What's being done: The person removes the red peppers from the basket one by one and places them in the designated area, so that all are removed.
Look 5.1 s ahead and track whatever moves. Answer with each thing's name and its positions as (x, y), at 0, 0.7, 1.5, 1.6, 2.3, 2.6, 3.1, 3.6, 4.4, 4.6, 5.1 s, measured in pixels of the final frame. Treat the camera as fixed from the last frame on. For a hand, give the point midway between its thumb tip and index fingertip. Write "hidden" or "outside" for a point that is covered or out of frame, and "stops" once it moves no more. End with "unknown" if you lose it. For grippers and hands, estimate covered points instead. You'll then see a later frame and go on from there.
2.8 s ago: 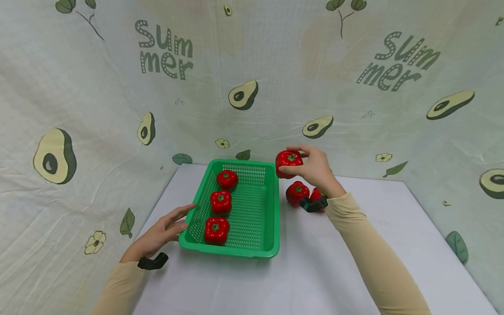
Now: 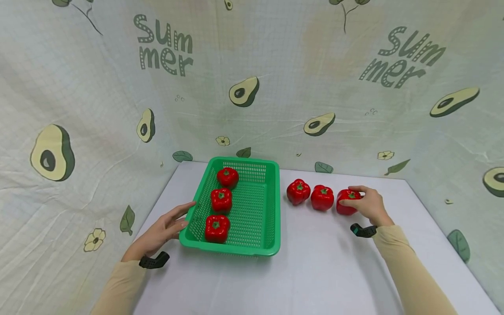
right hand: (350, 196) (350, 197) (350, 197) (351, 197) (343, 185) (330, 183) (306, 184) (280, 190) (245, 205) (239, 208) (226, 215)

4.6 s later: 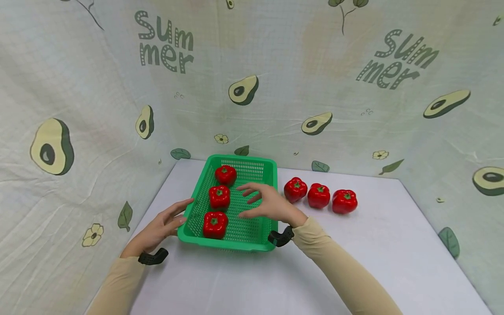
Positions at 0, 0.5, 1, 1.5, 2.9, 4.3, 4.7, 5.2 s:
red bell pepper: (215, 225) (215, 225) (215, 225) (214, 225) (215, 224) (225, 206) (233, 196) (248, 188)
right hand: (238, 204) (224, 211) (218, 217) (212, 221) (211, 223) (222, 204) (231, 193) (248, 184)

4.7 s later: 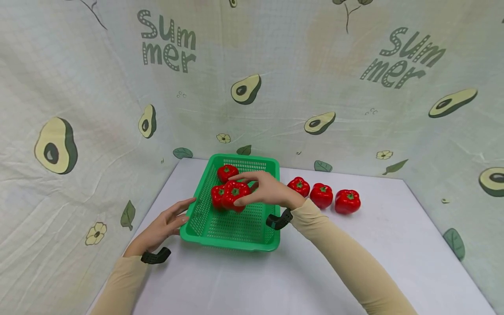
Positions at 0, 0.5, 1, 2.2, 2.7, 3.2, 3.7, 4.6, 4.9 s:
red bell pepper: (235, 196) (251, 187) (265, 183) (299, 193) (299, 200) (295, 209) stops
right hand: (233, 193) (250, 184) (266, 179) (302, 189) (302, 196) (297, 205) stops

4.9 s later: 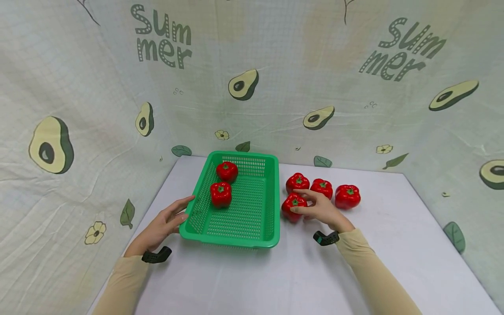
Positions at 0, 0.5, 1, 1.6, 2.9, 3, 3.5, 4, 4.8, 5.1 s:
right hand: (297, 202) (298, 198) (292, 188) (270, 186) (226, 185) (225, 186) (219, 191) (217, 193) stops

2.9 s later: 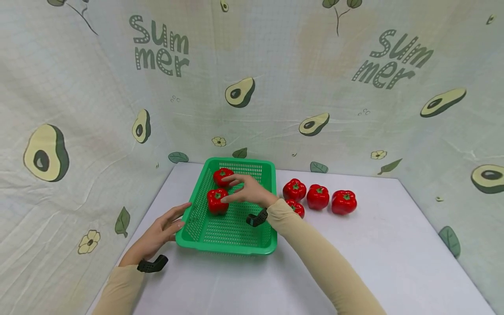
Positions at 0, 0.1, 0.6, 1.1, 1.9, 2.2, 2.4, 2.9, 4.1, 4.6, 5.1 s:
red bell pepper: (217, 201) (217, 201) (218, 201) (218, 201) (217, 201) (216, 202) (216, 202) (219, 198) (226, 193) (235, 189) (244, 186)
right hand: (223, 191) (222, 191) (216, 196) (214, 199) (213, 200) (212, 200) (212, 200) (214, 196) (223, 188) (232, 185) (242, 180)

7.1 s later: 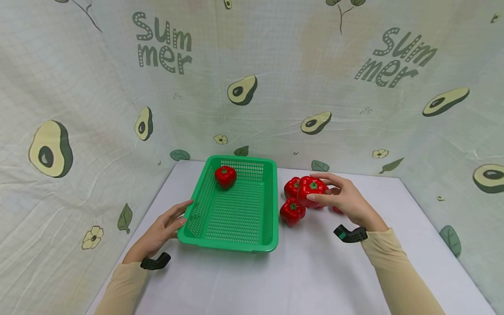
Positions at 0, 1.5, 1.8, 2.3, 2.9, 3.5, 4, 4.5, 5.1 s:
red bell pepper: (312, 192) (322, 215) (321, 216) stops
right hand: (314, 187) (327, 211) (325, 212) (324, 214) (324, 213) (325, 212) (332, 209) (326, 200) (310, 188)

